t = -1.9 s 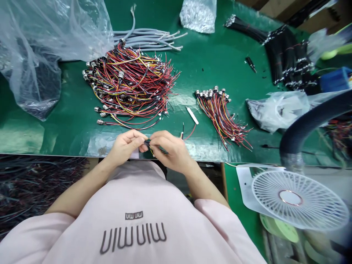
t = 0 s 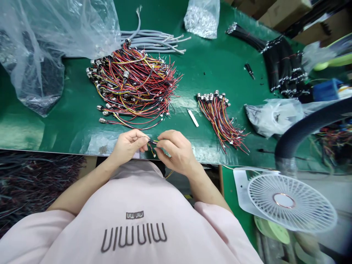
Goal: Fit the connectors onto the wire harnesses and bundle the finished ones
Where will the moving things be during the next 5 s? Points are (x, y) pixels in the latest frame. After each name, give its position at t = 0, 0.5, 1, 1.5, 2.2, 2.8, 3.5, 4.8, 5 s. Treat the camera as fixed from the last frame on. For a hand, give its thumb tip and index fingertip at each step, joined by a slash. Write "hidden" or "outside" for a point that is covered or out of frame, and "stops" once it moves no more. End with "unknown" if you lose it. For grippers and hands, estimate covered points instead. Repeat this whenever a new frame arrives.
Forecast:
red, yellow and black wire harness with metal connector: (168, 149) (169, 149) (169, 147) (167, 149) (193, 153) (233, 122) hidden hidden hidden
red, yellow and black wire harness with metal connector: hidden hidden hidden hidden hidden hidden (134, 120) (168, 145) (169, 146)
left hand: (151, 138)/(148, 141) (153, 140)/(150, 140) (153, 142)/(150, 139) (151, 142)/(149, 139) (149, 147)/(149, 134) (153, 147)/(155, 140) (132, 146)/(135, 142) (147, 146)/(148, 142) (148, 149)/(151, 145)
right hand: (157, 147)/(156, 149) (157, 145)/(156, 146) (158, 144)/(155, 146) (157, 143)/(155, 147) (203, 156)/(190, 163) (228, 114)/(230, 116) (138, 121)/(137, 124) (210, 140)/(202, 134) (197, 139)/(192, 131)

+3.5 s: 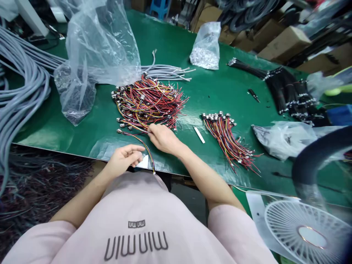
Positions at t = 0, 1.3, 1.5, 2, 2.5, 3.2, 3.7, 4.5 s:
red, yellow and black wire harness with metal connector: (146, 132) (175, 156) (176, 158) (173, 158) (190, 152) (197, 151) (184, 156) (180, 159)
left hand: (143, 154)/(145, 151) (155, 156)/(157, 153) (157, 158)/(159, 155) (166, 157)/(170, 141) (174, 154)/(175, 154) (169, 152)/(160, 161) (164, 153)/(163, 158) (159, 152)/(162, 150)
right hand: (150, 133)/(149, 135) (215, 155)/(207, 149) (203, 154)/(198, 146) (176, 158)/(175, 159) (195, 150)/(184, 147) (216, 145)/(206, 146) (213, 149)/(212, 146) (171, 157)/(168, 158)

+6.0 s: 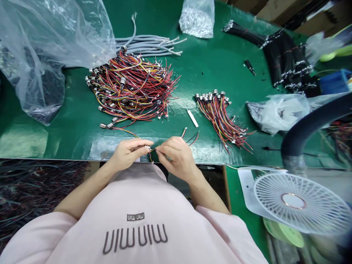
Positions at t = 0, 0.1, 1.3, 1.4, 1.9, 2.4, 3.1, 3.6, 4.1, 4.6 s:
red, yellow and black wire harness with metal connector: (172, 153) (172, 153) (172, 151) (172, 151) (167, 150) (170, 151) (169, 152) (167, 150) (164, 149) (162, 151)
left hand: (149, 149)/(153, 145) (149, 149)/(153, 145) (147, 146)/(150, 143) (147, 146)/(150, 143) (147, 142)/(148, 141) (147, 146)/(147, 142) (149, 146)/(146, 142) (148, 146)/(146, 143) (144, 140)/(143, 141) (144, 140)/(143, 142)
right hand: (157, 150)/(155, 152) (157, 151)/(155, 152) (157, 151)/(156, 154) (159, 149)/(159, 154) (152, 146)/(151, 150) (161, 149)/(160, 152) (156, 149)/(153, 151) (151, 145)/(150, 151) (158, 149)/(156, 151) (151, 146)/(150, 149)

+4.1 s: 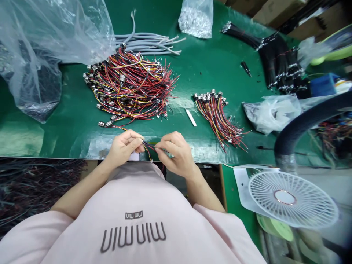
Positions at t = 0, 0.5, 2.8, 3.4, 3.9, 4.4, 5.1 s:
red, yellow and black wire harness with metal connector: (164, 148) (162, 150) (239, 119) hidden hidden hidden hidden
red, yellow and black wire harness with metal connector: (128, 131) (128, 131) (128, 131) (132, 130) (134, 123) (74, 89) (155, 148)
right hand: (158, 148)/(155, 150) (151, 145)/(150, 148) (233, 105)/(231, 106) (128, 130)/(130, 129) (133, 126)/(124, 124) (158, 111)/(144, 108) (187, 128)/(168, 123)

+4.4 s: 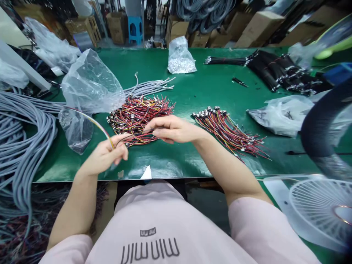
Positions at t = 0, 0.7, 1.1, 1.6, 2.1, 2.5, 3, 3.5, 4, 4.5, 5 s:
red, yellow and black wire harness with metal connector: (102, 128) (163, 166) (157, 173) (157, 176) (193, 143) (204, 148) (190, 166) (194, 161) (190, 164) (188, 165) (187, 166)
left hand: (126, 144)/(133, 137) (168, 170)/(171, 178) (177, 156)/(177, 151) (184, 151)/(181, 154) (172, 159)/(170, 167) (165, 161)/(164, 165) (163, 164)/(169, 163) (159, 161)/(161, 158) (159, 164)/(162, 158) (158, 163)/(161, 158) (157, 160)/(159, 157)
right hand: (153, 134)/(145, 133) (177, 142)/(166, 141) (170, 147)/(166, 151) (175, 144)/(171, 150) (195, 133)/(193, 139) (234, 131)/(229, 133) (171, 166)/(167, 163) (171, 165)/(167, 161) (165, 164)/(160, 163) (163, 163)/(160, 164) (168, 163)/(165, 159)

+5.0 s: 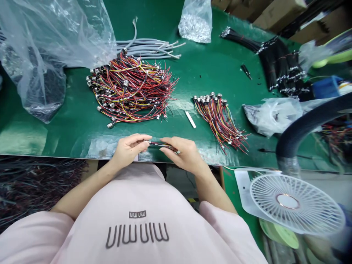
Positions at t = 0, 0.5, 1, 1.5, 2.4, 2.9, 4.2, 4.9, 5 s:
red, yellow and black wire harness with metal connector: (175, 150) (166, 155) (168, 151) (167, 150) (169, 158) (174, 162) (171, 156) stops
left hand: (149, 143)/(152, 140) (149, 145)/(152, 139) (151, 145)/(153, 140) (150, 146)/(152, 140) (153, 149)/(155, 141) (155, 155)/(157, 149) (153, 152)/(155, 146) (153, 147)/(154, 145) (153, 147)/(154, 146)
right hand: (162, 148)/(158, 143) (161, 148)/(158, 149) (157, 145)/(154, 146) (156, 145)/(152, 147) (161, 151)/(161, 154) (164, 159)/(161, 159) (162, 154)/(160, 153) (157, 150)/(158, 154) (157, 149)/(157, 153)

